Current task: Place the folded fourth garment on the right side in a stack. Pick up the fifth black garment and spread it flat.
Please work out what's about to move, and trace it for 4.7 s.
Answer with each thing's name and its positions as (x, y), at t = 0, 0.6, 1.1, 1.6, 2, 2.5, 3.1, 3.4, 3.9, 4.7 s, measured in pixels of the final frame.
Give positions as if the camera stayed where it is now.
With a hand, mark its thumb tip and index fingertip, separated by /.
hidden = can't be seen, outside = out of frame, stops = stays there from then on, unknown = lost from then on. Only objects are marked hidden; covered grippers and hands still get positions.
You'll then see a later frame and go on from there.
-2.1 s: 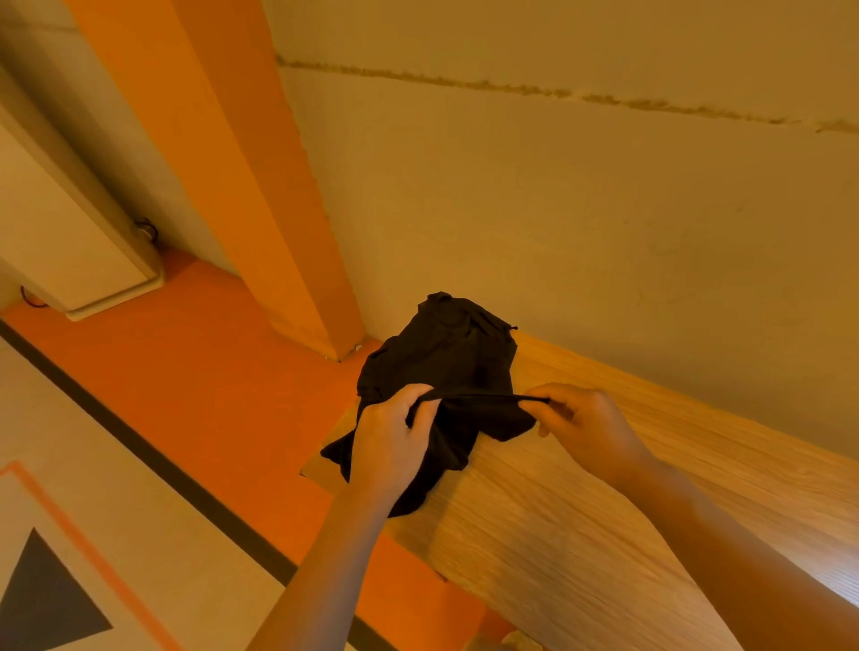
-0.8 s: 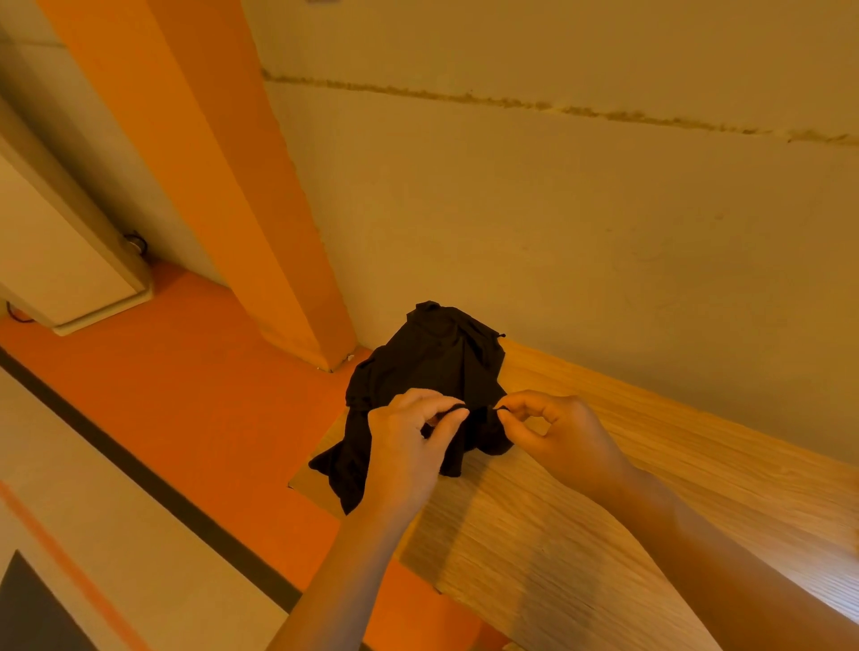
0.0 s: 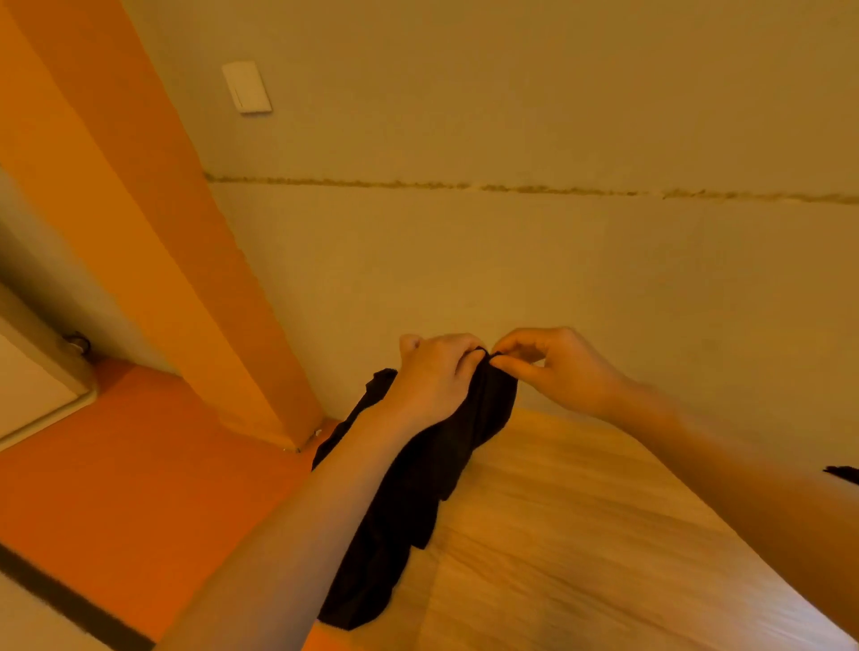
black sleeveless top: (423, 481) (595, 298) (669, 261) (656, 361) (650, 489) (614, 566) (611, 576) stops
left hand: (479, 344)/(488, 356) (557, 88)/(554, 91) (517, 105)/(512, 113) (509, 207)/(521, 215) (482, 465)/(501, 464) outside (507, 636)/(496, 616) (568, 533)/(553, 489) (551, 459)/(535, 426) (584, 480)/(578, 445)
right hand: (495, 361)/(487, 360) (807, 66)/(793, 75) outside outside outside outside outside (734, 595)/(749, 551) (745, 508)/(771, 484) (726, 514)/(739, 479)

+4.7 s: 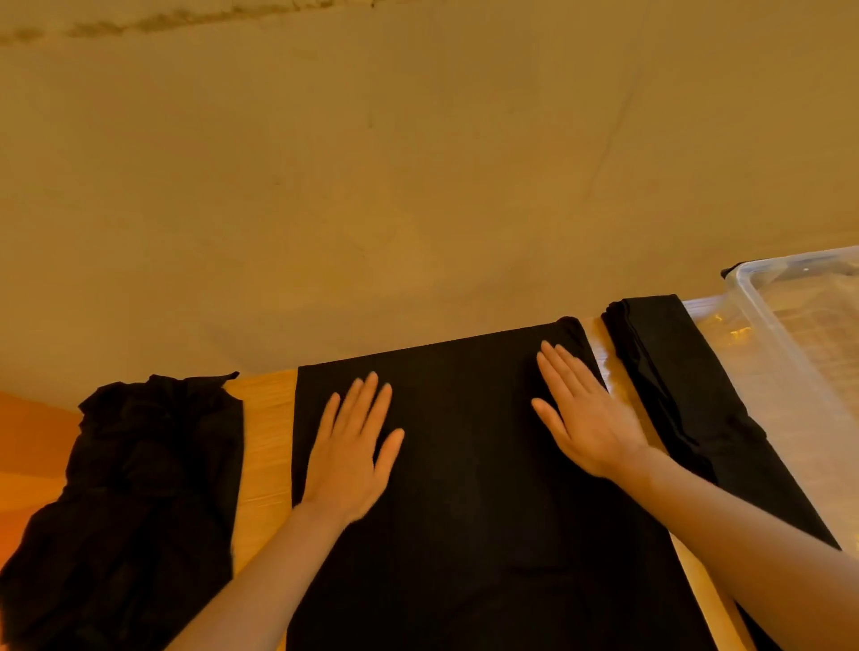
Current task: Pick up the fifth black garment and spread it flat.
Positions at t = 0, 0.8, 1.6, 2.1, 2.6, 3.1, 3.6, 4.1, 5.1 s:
black sleeveless top: (470, 477) (470, 477) (464, 473) (466, 496) (478, 530) (483, 563) (469, 497) (463, 444) (459, 461)
left hand: (396, 426)/(383, 383) outside outside outside outside outside (210, 636)/(215, 601) (291, 365)/(289, 366) (382, 575)/(353, 518)
right hand: (537, 397)/(542, 350) outside/(587, 622) outside outside outside outside (777, 528)/(759, 516) (585, 319)/(591, 312) (590, 538)/(590, 482)

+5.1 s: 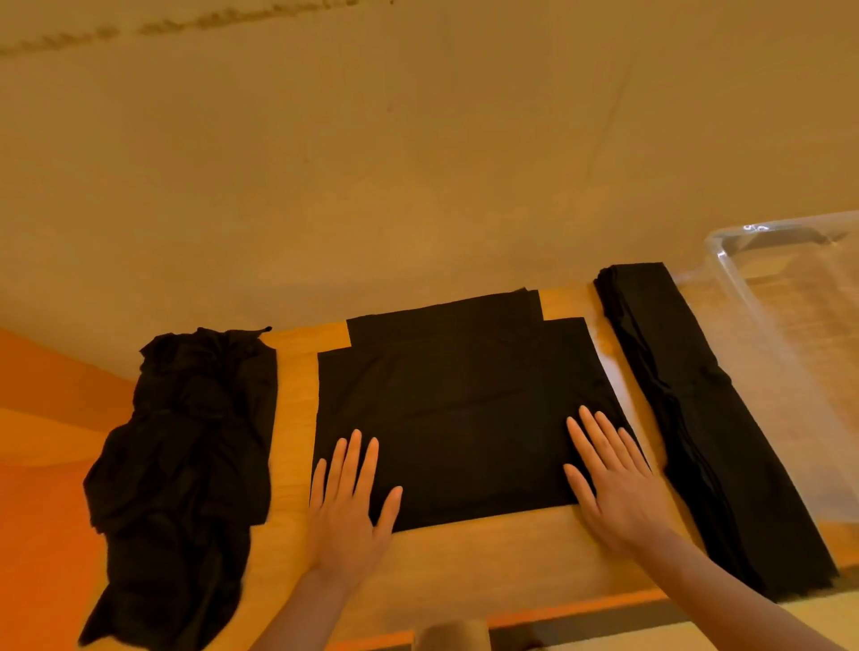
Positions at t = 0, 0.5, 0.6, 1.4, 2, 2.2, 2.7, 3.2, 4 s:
black sleeveless top: (463, 413) (456, 468) (455, 470) (472, 479) (472, 479) (472, 479) (475, 465) (470, 451) (477, 443)
left hand: (394, 487)/(370, 445) (401, 627)/(366, 564) (401, 624)/(369, 559) (420, 422)/(400, 382) (402, 360)/(387, 328) (380, 351)/(369, 322) (375, 339)/(373, 336) (374, 333)/(369, 319) (416, 365)/(403, 329)
right hand: (570, 462)/(574, 419) (628, 606)/(640, 536) (628, 607)/(635, 533) (494, 402)/(496, 364) (507, 346)/(503, 324) (529, 327)/(530, 314) (527, 319)/(528, 319) (528, 303)/(530, 294) (531, 318)/(534, 288)

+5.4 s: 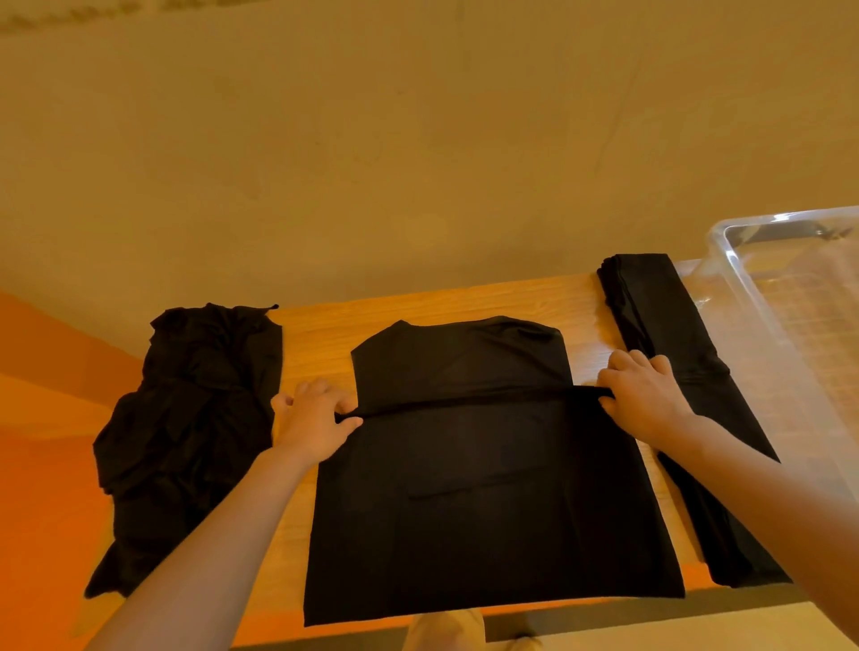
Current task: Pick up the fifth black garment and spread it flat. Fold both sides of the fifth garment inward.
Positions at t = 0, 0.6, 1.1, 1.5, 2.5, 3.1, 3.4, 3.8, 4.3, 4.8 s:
black sleeveless top: (481, 477) (473, 425) (473, 437) (473, 437) (473, 437) (473, 437) (471, 450) (479, 461) (480, 439) (476, 408)
left hand: (360, 410)/(354, 402) (347, 319)/(336, 309) (442, 365)/(430, 328) (399, 354)/(382, 319) (396, 517)/(383, 467) (344, 631)/(369, 572) (366, 627)/(361, 594) (315, 649)/(320, 614) (304, 563)/(308, 547) (305, 380)/(297, 372)
right hand: (598, 392)/(596, 380) (592, 287)/(593, 278) (481, 354)/(481, 324) (532, 332)/(541, 301) (584, 496)/(584, 447) (660, 596)/(614, 544) (652, 593)/(632, 560) (697, 609)/(683, 583) (705, 544)/(694, 525) (652, 362)/(645, 357)

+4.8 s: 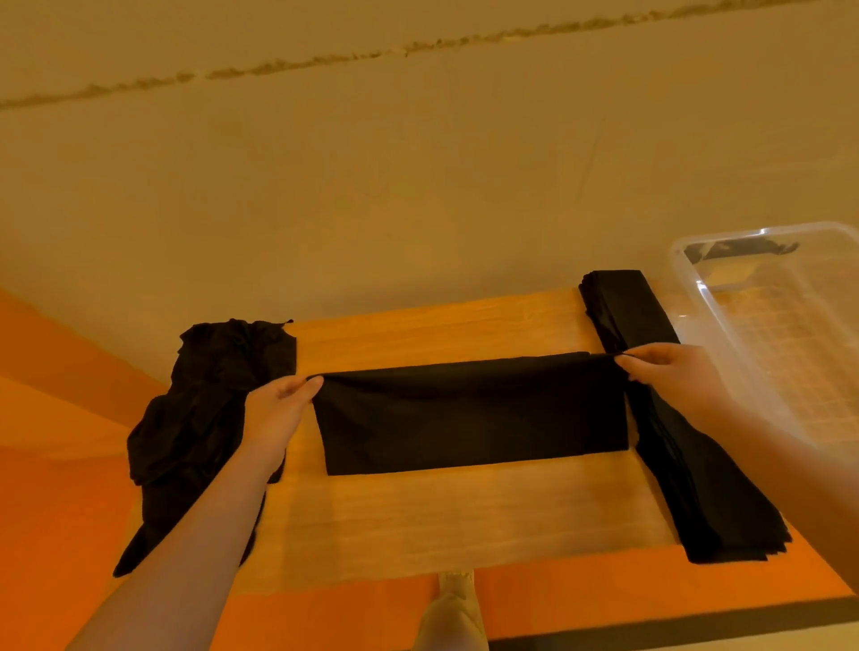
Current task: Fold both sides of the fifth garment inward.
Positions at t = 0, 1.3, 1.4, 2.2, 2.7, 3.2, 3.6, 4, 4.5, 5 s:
black sleeveless top: (472, 413) (451, 379) (452, 378) (453, 386) (455, 394) (469, 326) (465, 181) (445, 238) (431, 189) (449, 364)
left hand: (318, 377)/(310, 373) (452, 375)/(452, 358) (454, 374)/(454, 358) (437, 375)/(451, 360) (451, 341)/(451, 343) (417, 235)/(428, 243) (351, 81)/(361, 87) (359, 111)/(356, 118) (352, 102)/(338, 96) (390, 440)/(388, 430)
right hand: (622, 359)/(617, 356) (465, 374)/(458, 364) (464, 375)/(457, 367) (466, 384)/(463, 376) (459, 388)/(456, 379) (551, 314)/(544, 301) (581, 98)/(575, 94) (569, 109)/(555, 106) (543, 79)/(530, 79) (535, 420)/(524, 406)

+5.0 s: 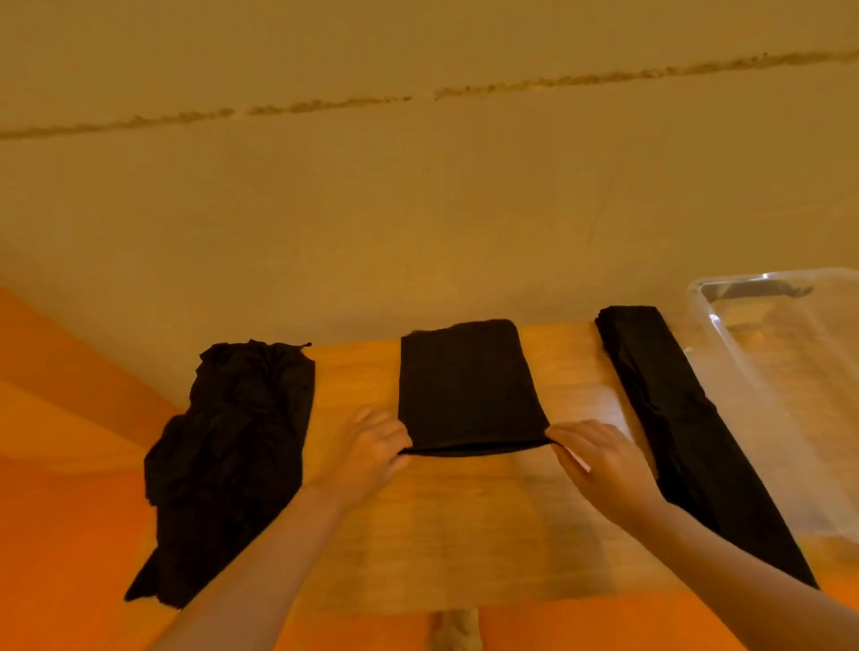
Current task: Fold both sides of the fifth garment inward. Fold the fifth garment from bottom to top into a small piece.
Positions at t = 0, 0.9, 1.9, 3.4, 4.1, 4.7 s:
black sleeveless top: (470, 389) (476, 474) (476, 474) (476, 474) (476, 474) (502, 514)
left hand: (410, 464)/(409, 453) (481, 524)/(463, 485) (446, 469)/(417, 431) (464, 530)/(456, 488) (415, 642)/(433, 589) (437, 608)/(437, 596)
right hand: (556, 449)/(544, 434) (492, 531)/(488, 487) (515, 470)/(525, 426) (505, 533)/(497, 490) (589, 605)/(552, 561) (607, 596)/(602, 586)

